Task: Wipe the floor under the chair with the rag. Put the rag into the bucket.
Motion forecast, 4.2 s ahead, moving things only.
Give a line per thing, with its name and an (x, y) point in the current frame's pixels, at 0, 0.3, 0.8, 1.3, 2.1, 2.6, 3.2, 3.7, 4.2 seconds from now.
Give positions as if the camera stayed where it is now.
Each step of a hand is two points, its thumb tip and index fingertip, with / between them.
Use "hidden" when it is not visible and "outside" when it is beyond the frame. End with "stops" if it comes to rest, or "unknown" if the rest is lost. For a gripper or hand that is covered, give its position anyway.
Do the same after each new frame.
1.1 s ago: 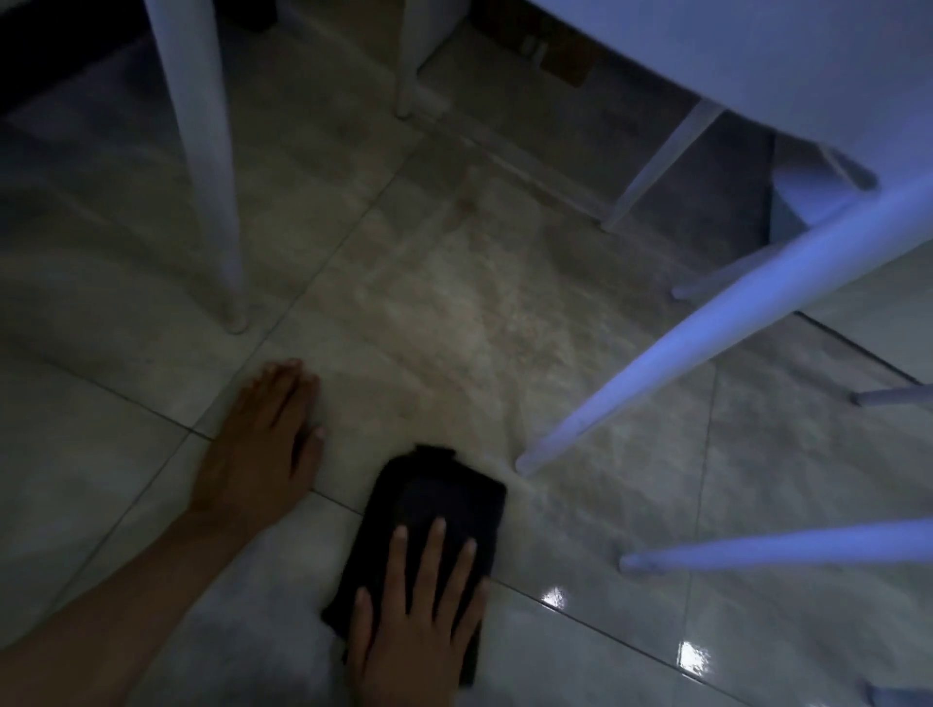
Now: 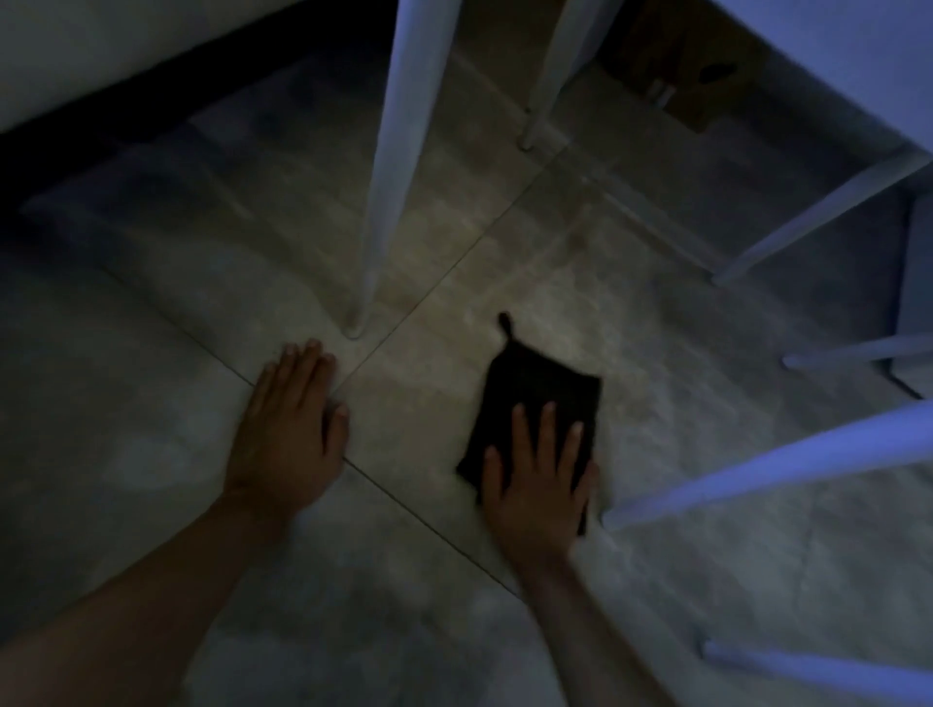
black rag: (534, 426) (569, 328) (536, 419) (463, 262) (324, 500) (482, 628) outside outside hidden
left hand: (337, 407)/(323, 361) (336, 402)/(322, 355) (321, 403)/(311, 355) (318, 408)/(315, 358) (317, 377)/(325, 330) (478, 561)/(488, 501) (542, 681)/(544, 637) outside unknown
right hand: (492, 455)/(518, 415) (525, 327)/(562, 310) (494, 449)/(520, 410) (425, 281)/(447, 244) (314, 549)/(306, 476) (509, 646)/(518, 581) outside outside/(768, 688) unknown

